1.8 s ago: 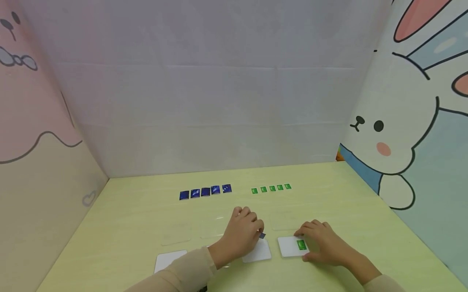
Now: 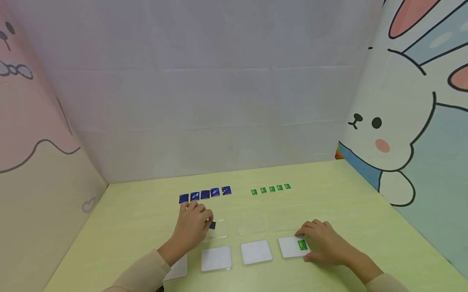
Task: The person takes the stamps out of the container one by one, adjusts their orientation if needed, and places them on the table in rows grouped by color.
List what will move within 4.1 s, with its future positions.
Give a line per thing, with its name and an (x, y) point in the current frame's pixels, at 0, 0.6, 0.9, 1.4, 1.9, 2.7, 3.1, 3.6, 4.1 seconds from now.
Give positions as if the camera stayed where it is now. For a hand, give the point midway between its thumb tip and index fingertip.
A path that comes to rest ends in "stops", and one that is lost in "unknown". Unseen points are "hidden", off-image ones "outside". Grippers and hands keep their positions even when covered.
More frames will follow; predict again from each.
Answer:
dark blue stamp: (212, 225) (199, 222) (193, 219) (185, 214) (174, 210) (172, 202) stops
left hand: (209, 223) (195, 220) (188, 217) (181, 213) (170, 208) (167, 200) (166, 197) stops

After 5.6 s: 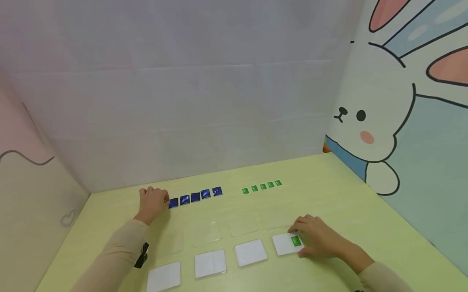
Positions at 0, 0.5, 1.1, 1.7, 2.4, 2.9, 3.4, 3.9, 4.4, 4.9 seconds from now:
left hand: (167, 203) (183, 202) (198, 208) (213, 214) (239, 222) (254, 227) (269, 234) (279, 237) (287, 239) (292, 239)

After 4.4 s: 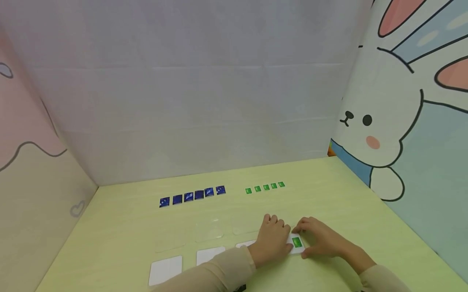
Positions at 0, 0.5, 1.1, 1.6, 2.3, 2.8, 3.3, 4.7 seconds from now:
small green stamp: (297, 242) (297, 242) (297, 241) (295, 239) (292, 233) (283, 223) (270, 220) (251, 207)
left hand: (288, 239) (293, 240) (293, 239) (290, 236) (286, 229) (276, 222) (263, 217) (246, 204)

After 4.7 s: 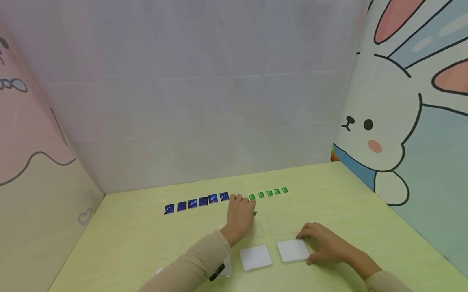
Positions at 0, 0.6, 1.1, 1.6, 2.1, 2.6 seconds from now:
small green stamp: (254, 213) (246, 210) (245, 202) (244, 197) stops
left hand: (250, 210) (240, 208) (238, 200) (238, 194) stops

